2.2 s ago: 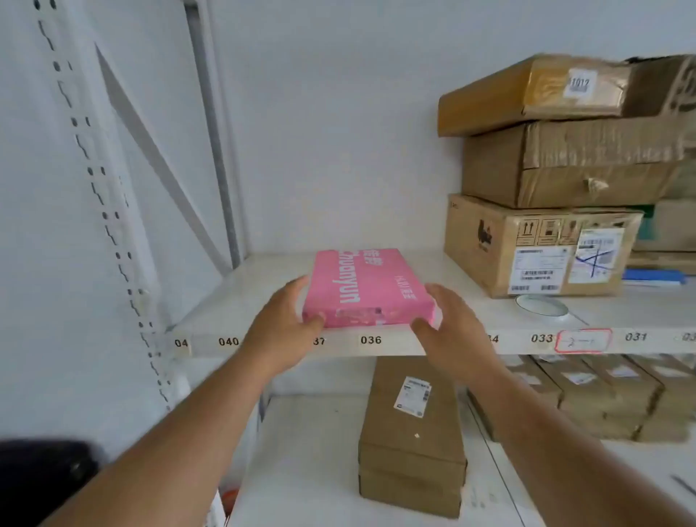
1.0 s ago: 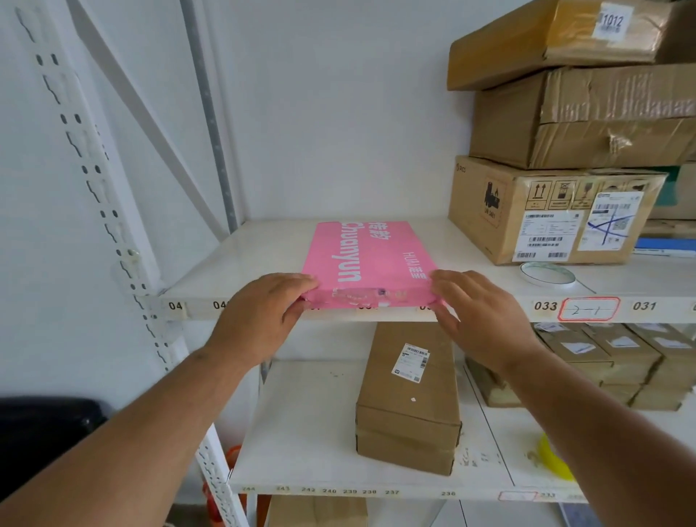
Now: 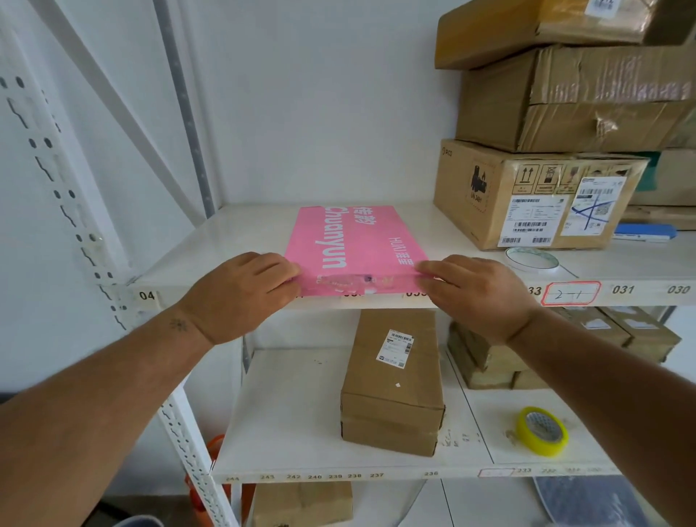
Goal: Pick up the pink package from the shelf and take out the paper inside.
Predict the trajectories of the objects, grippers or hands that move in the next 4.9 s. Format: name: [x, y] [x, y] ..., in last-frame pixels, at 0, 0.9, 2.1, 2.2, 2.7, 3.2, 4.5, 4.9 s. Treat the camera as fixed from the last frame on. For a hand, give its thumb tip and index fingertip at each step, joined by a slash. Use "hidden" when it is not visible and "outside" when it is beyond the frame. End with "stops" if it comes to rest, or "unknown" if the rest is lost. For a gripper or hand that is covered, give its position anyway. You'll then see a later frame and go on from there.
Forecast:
pink paper package: [355, 250] [356, 251] [352, 250] [352, 251] [351, 250] [352, 251] [360, 257] [372, 251]
left hand: [284, 277]/[292, 283] [293, 290]/[300, 258] [284, 278]/[285, 282] [285, 280]/[285, 284] [293, 286]/[293, 280] [295, 283]/[291, 277] [319, 308]/[294, 256] [345, 290]/[337, 237]
right hand: [433, 285]/[425, 280] [434, 289]/[421, 267] [422, 279]/[423, 277] [421, 279]/[423, 278] [418, 282]/[424, 278] [418, 276]/[424, 276] [409, 300]/[431, 258] [401, 305]/[402, 297]

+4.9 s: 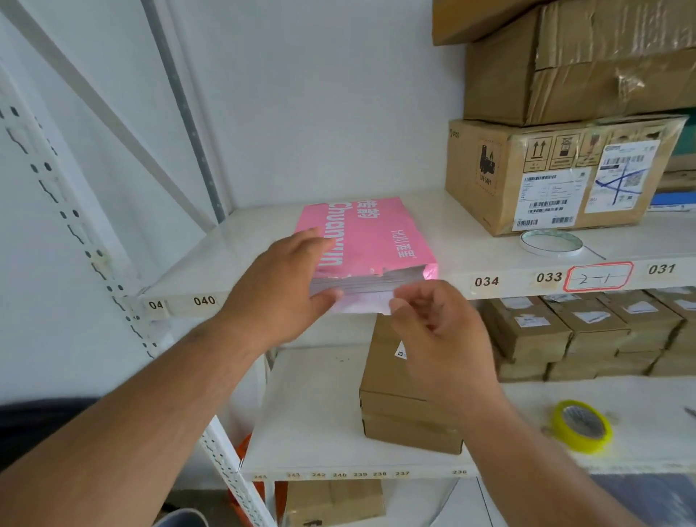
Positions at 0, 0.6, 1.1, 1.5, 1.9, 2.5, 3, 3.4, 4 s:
stack of white paper: hidden hidden hidden hidden hidden [382, 289] [382, 286] [370, 282] [363, 311]
left hand: [340, 289]/[330, 234] [358, 290]/[363, 244] [357, 279]/[365, 242] [354, 274]/[365, 245] [352, 275]/[351, 260] [355, 274]/[357, 253] [355, 271]/[367, 247] [362, 262]/[382, 234] [367, 272]/[382, 245]
right hand: [396, 302]/[397, 294] [369, 307]/[369, 299] [353, 299]/[348, 290] [352, 298]/[350, 291] [353, 289]/[351, 285] [359, 295]/[352, 287] [369, 287]/[356, 283] [375, 289]/[365, 301] [387, 316]/[387, 310]

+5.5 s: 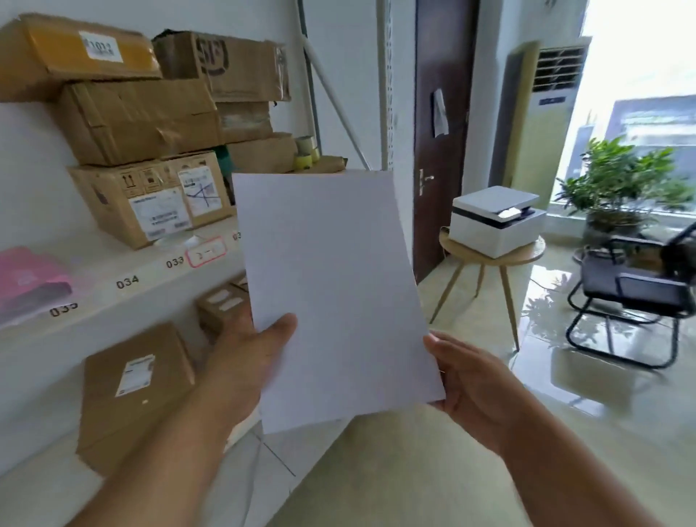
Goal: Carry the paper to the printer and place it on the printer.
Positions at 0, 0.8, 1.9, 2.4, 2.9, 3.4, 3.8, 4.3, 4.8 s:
stack of white paper: [332, 296] [481, 269] [575, 212] [593, 194] [604, 179] [581, 174] [567, 170] [536, 177] [513, 187]
left hand: [291, 320]/[294, 298] [439, 269]/[437, 266] [552, 206]/[548, 207] [577, 189]/[573, 191] [605, 170]/[598, 174] [585, 164]/[579, 168] [582, 159]/[579, 161] [560, 163]/[555, 163] [530, 173]/[524, 175]
right hand: [428, 341]/[405, 337] [498, 298]/[501, 297] [597, 222]/[598, 221] [618, 200]/[618, 200] [640, 180]/[639, 180] [613, 170]/[613, 170] [606, 164]/[604, 164] [577, 166]/[576, 167] [547, 173]/[546, 174]

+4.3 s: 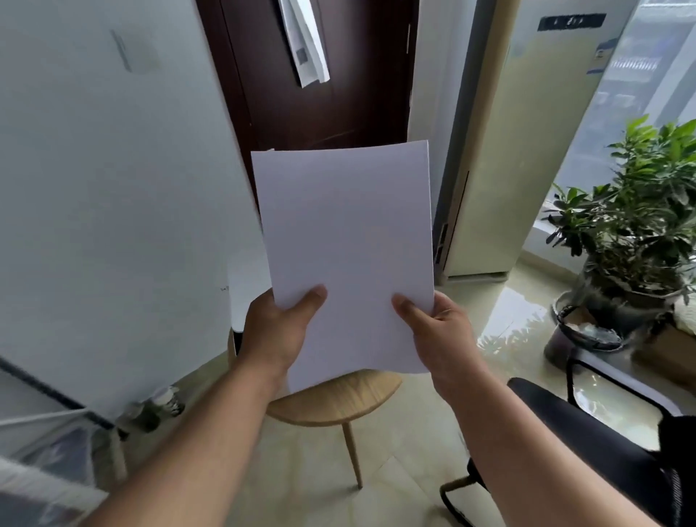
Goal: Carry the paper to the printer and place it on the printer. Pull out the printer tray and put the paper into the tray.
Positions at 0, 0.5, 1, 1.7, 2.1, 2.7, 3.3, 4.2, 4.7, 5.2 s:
stack of white paper: [348, 261] [326, 256] [314, 277] [303, 288] [303, 284] [302, 275] stops
left hand: [323, 287]/[319, 277] [296, 269]/[293, 263] [294, 285]/[293, 280] [282, 292]/[256, 293] [266, 298]/[252, 300] [250, 390]/[240, 392] [279, 382]/[266, 382] [281, 382]/[261, 393] stops
right hand: [398, 296]/[398, 294] [356, 270]/[356, 269] [335, 262]/[337, 264] [343, 276]/[339, 276] [351, 278]/[353, 276] [378, 338]/[382, 338] [388, 355]/[394, 341] [382, 350]/[396, 346] stops

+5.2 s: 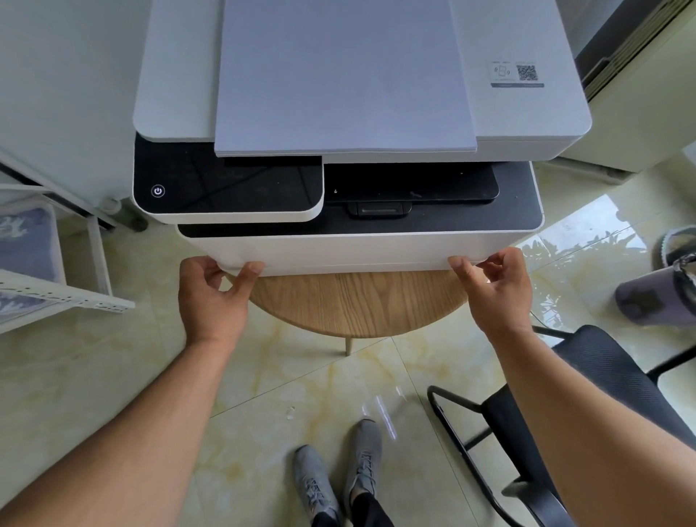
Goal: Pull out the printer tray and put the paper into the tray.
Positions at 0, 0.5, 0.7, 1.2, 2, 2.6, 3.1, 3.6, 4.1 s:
printer paper tray: [355, 269] [359, 281] [362, 283] [364, 297] [366, 334] [367, 344] [364, 343] stops
left hand: [257, 261]/[222, 259] [260, 267]/[237, 274] [253, 280]/[237, 280] [258, 323]/[252, 334] [259, 399]/[252, 399] [259, 419]/[238, 412] [247, 447]/[224, 445] [212, 254]/[202, 215] [227, 121]/[217, 114]
right hand: [451, 260]/[481, 261] [452, 258]/[472, 267] [461, 267]/[474, 278] [470, 311]/[485, 307] [474, 396]/[471, 390] [469, 410]/[467, 403] [499, 415]/[494, 433] [558, 217]/[543, 213] [457, 131]/[465, 129]

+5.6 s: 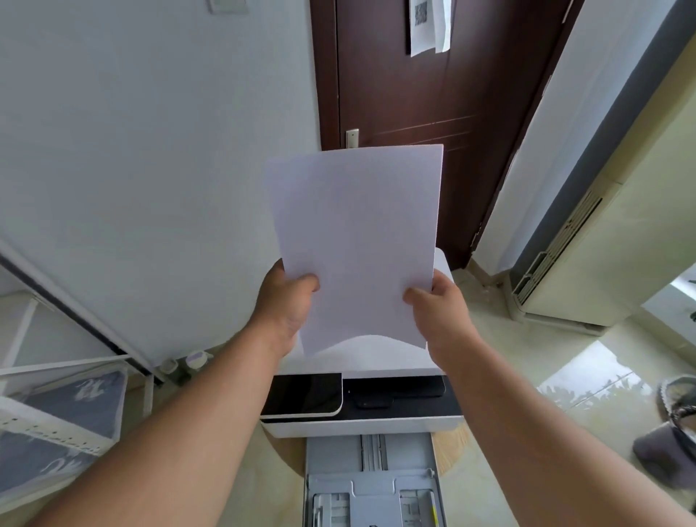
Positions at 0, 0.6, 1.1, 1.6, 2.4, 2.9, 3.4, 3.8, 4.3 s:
stack of white paper: [359, 248] [368, 266] [364, 259] [361, 350] outside outside [379, 517] [377, 508] [376, 504]
left hand: [316, 289]/[324, 269] [340, 290]/[330, 274] [339, 295]/[331, 284] [330, 405]/[328, 389] outside outside outside outside outside
right hand: [410, 302]/[400, 277] [399, 299]/[402, 279] [395, 305]/[400, 290] [409, 428]/[407, 411] outside outside outside outside outside

